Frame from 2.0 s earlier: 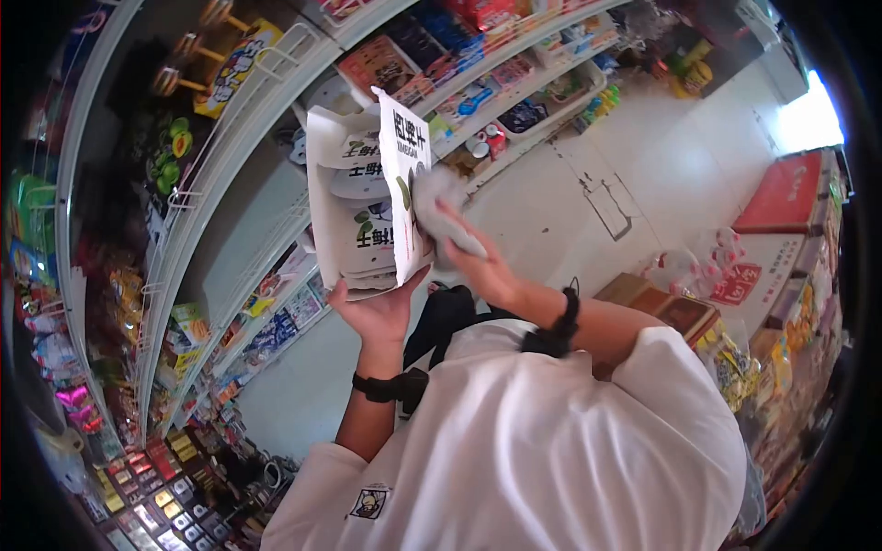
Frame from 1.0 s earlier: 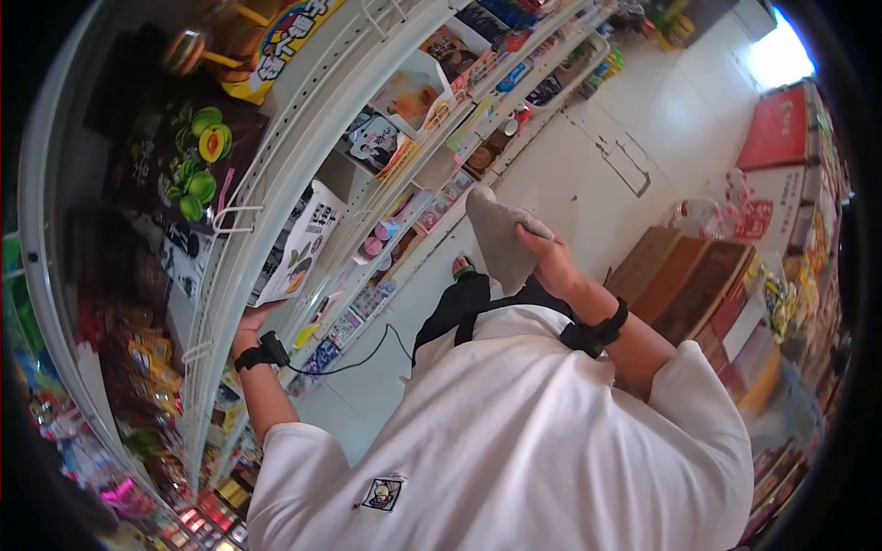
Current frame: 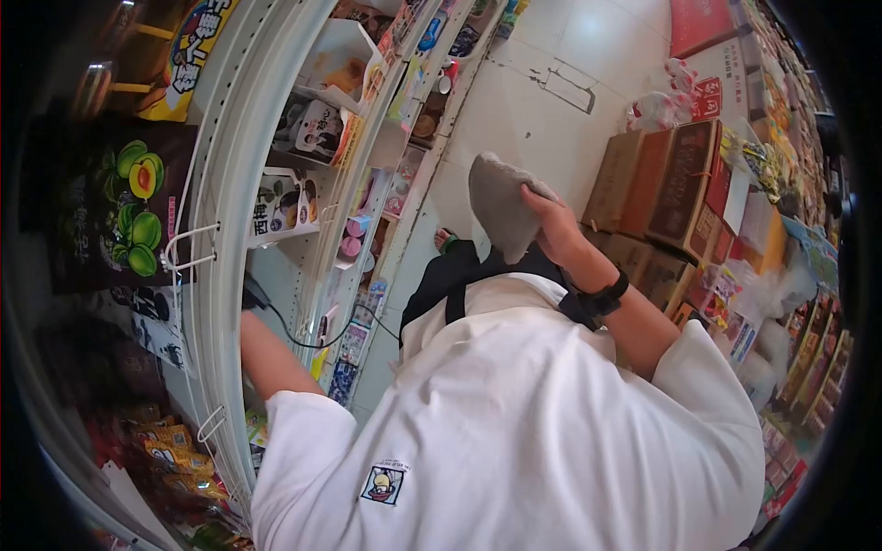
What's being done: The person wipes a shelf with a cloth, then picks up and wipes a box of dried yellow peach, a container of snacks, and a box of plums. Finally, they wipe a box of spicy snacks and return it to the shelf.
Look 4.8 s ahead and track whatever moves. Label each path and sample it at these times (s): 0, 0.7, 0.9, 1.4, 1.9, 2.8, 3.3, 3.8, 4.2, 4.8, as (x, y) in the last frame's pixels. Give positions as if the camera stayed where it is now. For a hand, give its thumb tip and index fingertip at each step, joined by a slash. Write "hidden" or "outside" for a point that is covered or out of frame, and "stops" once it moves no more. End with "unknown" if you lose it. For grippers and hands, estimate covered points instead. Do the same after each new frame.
gray cleaning cloth: (506, 205) (501, 202) (509, 199) (583, 213) (657, 268) (638, 266) (627, 265) (639, 251) (640, 252) (641, 315)
right hand: (524, 185)/(518, 180) (513, 180)/(500, 179) (528, 175)/(515, 173) (620, 208)/(605, 199) (679, 269)/(667, 261) (667, 266)/(652, 288) (633, 244)/(619, 244) (639, 233)/(633, 242) (642, 236)/(638, 252) (646, 290)/(640, 306)

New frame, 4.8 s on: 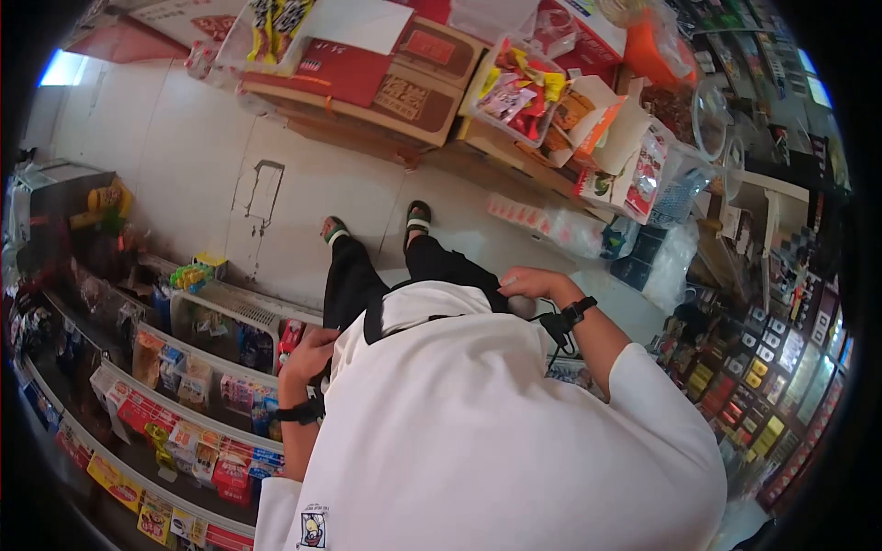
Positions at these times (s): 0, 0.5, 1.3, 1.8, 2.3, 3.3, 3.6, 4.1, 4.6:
gray cleaning cloth: (522, 304) (545, 270) (503, 293) (482, 250) (470, 43) (350, 98) (330, 186) (398, 484) (480, 471)
clear tub of yellow snack packets: (271, 33) (271, 33) (271, 33) (281, 11) (278, 13) (224, 116) (255, 286) (437, 458) (500, 478)
left hand: (340, 343)/(347, 339) (374, 302)/(369, 307) (228, 55)/(213, 44) (241, 45)/(253, 23) (221, 71)/(247, 34) (241, 205)/(213, 182) (281, 364)/(243, 333) (454, 481)/(425, 476) (527, 488)/(515, 484)
right hand: (498, 292)/(513, 297) (539, 275)/(536, 266) (510, 291)/(507, 288) (514, 276)/(508, 244) (491, 60)/(483, 49) (374, 136)/(353, 103) (340, 223)/(309, 203) (422, 448)/(410, 452) (464, 483)/(465, 476)

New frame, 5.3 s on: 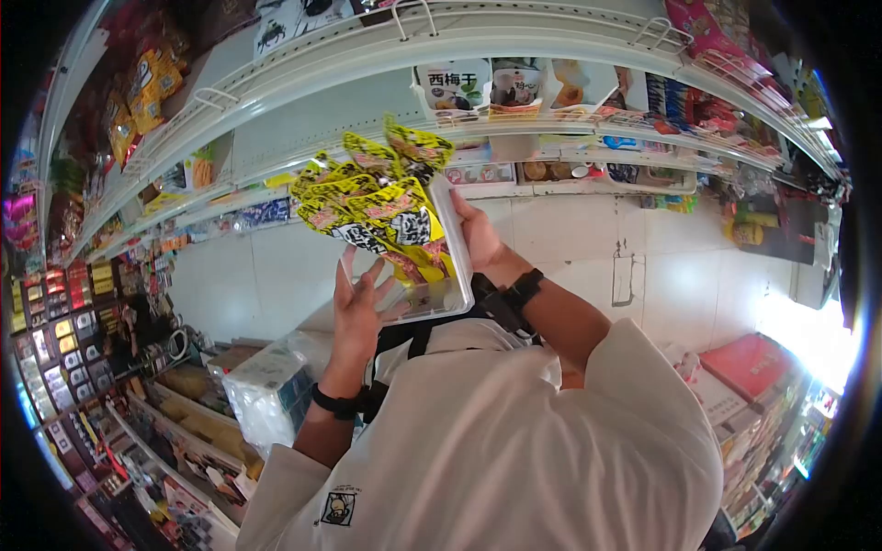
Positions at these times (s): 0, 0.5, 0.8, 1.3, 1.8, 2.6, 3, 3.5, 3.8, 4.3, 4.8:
gray cleaning cloth: hidden hidden hidden (332, 320) (376, 305) (430, 302) (431, 243) (428, 254) (427, 183) (413, 223) (487, 235)
clear tub of yellow snack packets: (393, 227) (370, 242) (339, 262) (296, 282) (311, 273) (342, 308) (347, 308) (338, 284) (368, 264) (352, 219) (306, 180)
left hand: (367, 271)/(354, 250) (391, 295)/(350, 270) (376, 326)/(323, 292) (338, 345)/(287, 303) (305, 314)/(276, 278) (314, 316)/(321, 285) (328, 311)/(344, 291) (314, 280)/(339, 262) (328, 263)/(360, 246) (373, 244)/(363, 221) (277, 208)/(283, 188)
right hand: (453, 195)/(415, 205) (457, 217)/(409, 227) (424, 236)/(376, 241) (391, 262)/(344, 260) (390, 249)/(353, 249) (404, 248)/(381, 271) (432, 236)/(423, 237) (448, 281)/(434, 262) (442, 204)/(433, 194) (415, 251)/(411, 233) (502, 226)/(481, 223)

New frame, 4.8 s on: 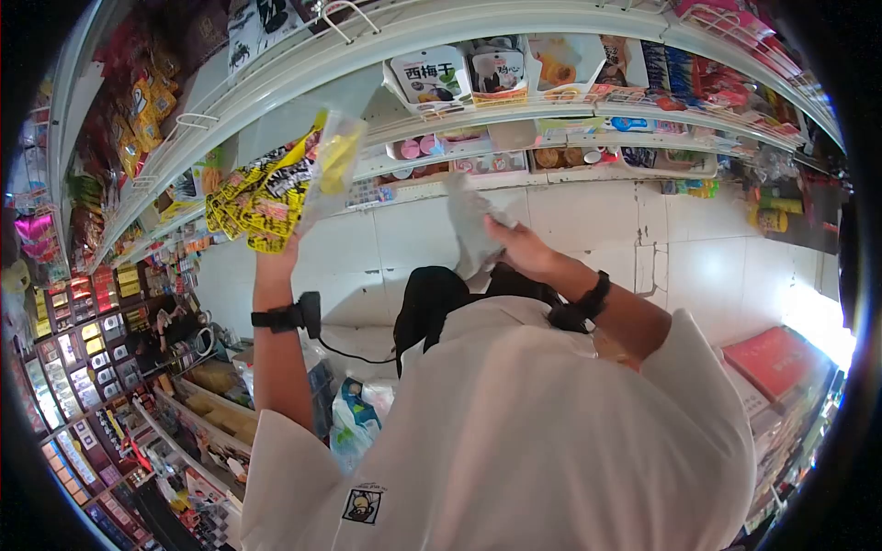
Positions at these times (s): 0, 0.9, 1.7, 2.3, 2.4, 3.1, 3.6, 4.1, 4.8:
gray cleaning cloth: (473, 229) (475, 259) (464, 279) (514, 363) (519, 377) (514, 475) (444, 450) hidden hidden
clear tub of yellow snack packets: (287, 186) (349, 94) (377, 99) (370, 93) stops
left hand: (268, 212)/(274, 193) (251, 124)/(262, 117) (195, 175)/(203, 166) (319, 100)/(331, 92) (321, 137)/(333, 122) outside outside (572, 521)/(567, 525) (643, 401)/(646, 398)
right hand: (486, 219)/(468, 216) (494, 271)/(486, 262) (485, 294)/(484, 281) (536, 388)/(537, 365) (538, 400)/(539, 379) (497, 475)/(507, 472) (435, 448)/(436, 446) (524, 419)/(523, 420) (629, 380)/(635, 378)

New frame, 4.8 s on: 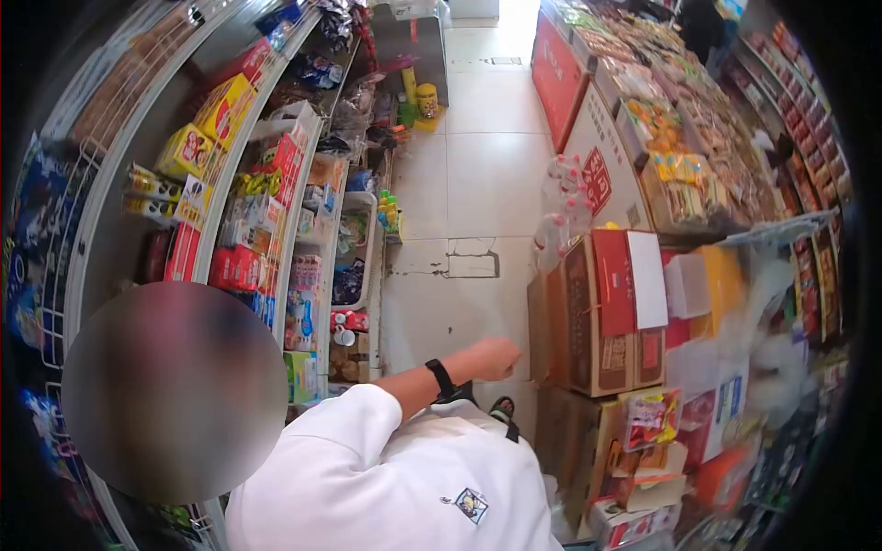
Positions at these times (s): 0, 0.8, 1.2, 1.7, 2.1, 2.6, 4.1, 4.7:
gray cleaning cloth: hidden (533, 516) (502, 544) (557, 512) (560, 515) (546, 457) (345, 370) (375, 393)
clear tub of red, yellow and pink snacks: (650, 419) (650, 419) (650, 419) (635, 403) (631, 399) (444, 415) (333, 429) (356, 439)
left hand: (509, 370)/(509, 364) (600, 412)/(603, 405) (637, 400)/(647, 391) (616, 398)/(626, 380) (603, 397)/(617, 391) (412, 449)/(415, 424) (353, 482)/(331, 464) (365, 492)/(346, 472)
right hand: (514, 356)/(519, 342) (527, 521)/(532, 518) (506, 537)/(507, 534) (552, 518)/(553, 518) (559, 521)/(556, 519) (538, 459)/(541, 453) (354, 385)/(350, 384) (361, 389)/(347, 409)

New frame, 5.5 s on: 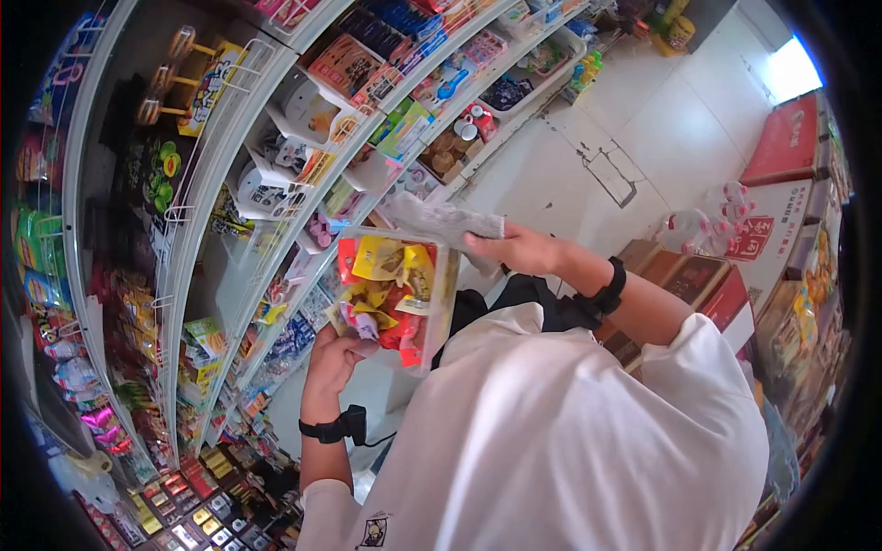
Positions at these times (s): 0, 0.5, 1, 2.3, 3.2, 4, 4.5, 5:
gray cleaning cloth: (444, 226) (408, 219) (429, 207) (397, 261) (357, 278) (301, 305) (279, 316) (321, 311)
clear tub of red, yellow and pink snacks: (391, 298) (418, 298) (413, 273) (355, 321) (369, 352) (270, 307) (230, 322) (225, 295)
left hand: (354, 340)/(355, 307) (348, 315)/(366, 291) (315, 306)/(338, 270) (307, 335)/(317, 288) (322, 351)/(345, 314) (245, 350)/(260, 326) (223, 339)/(229, 322) (193, 299)/(201, 287)
right hand: (462, 234)/(447, 236) (424, 225)/(419, 247) (454, 227)/(426, 237) (406, 272)/(397, 255) (346, 265)/(359, 285) (270, 303)/(281, 291) (264, 313)/(274, 295) (319, 313)/(323, 290)

